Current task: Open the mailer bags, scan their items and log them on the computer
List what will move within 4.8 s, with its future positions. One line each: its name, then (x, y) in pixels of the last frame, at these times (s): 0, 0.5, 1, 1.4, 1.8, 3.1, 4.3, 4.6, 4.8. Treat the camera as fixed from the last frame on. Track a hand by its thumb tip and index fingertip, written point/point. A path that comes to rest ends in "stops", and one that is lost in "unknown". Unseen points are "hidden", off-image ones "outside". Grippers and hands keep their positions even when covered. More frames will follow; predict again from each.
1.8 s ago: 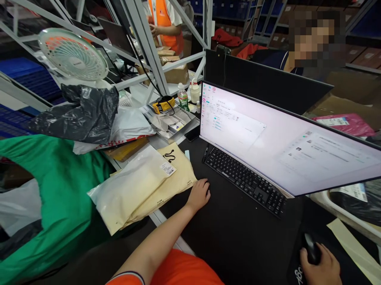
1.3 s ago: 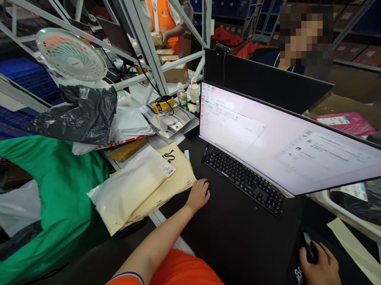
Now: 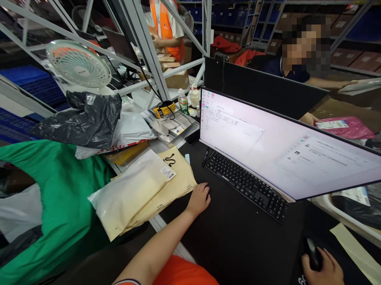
right hand: (307, 255)/(316, 246) (307, 253)/(316, 245) (308, 253)/(317, 246) (308, 253)/(318, 246) (308, 253)/(318, 246) (309, 255)/(319, 245) (315, 252)/(327, 250) stops

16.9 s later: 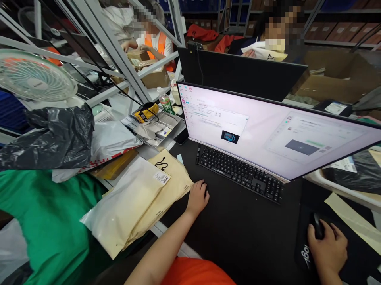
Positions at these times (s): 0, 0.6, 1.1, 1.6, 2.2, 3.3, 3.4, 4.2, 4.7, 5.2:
right hand: (311, 225)/(321, 220) (307, 226)/(314, 218) (306, 225)/(313, 219) (308, 226)/(315, 220) (309, 226)/(315, 221) (307, 225)/(315, 219) (306, 225)/(315, 219) (308, 223)/(317, 218) (309, 222)/(320, 218) (312, 222)/(322, 219)

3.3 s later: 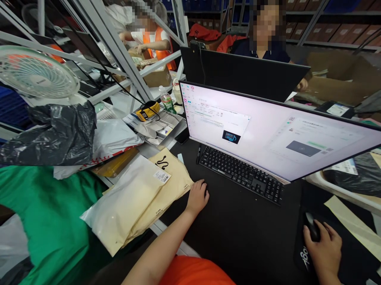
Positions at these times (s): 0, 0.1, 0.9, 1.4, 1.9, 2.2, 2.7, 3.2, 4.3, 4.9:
right hand: (306, 227)/(315, 221) (306, 226)/(315, 220) (307, 224)/(317, 219) (309, 223)/(319, 219) (311, 224)/(322, 220) stops

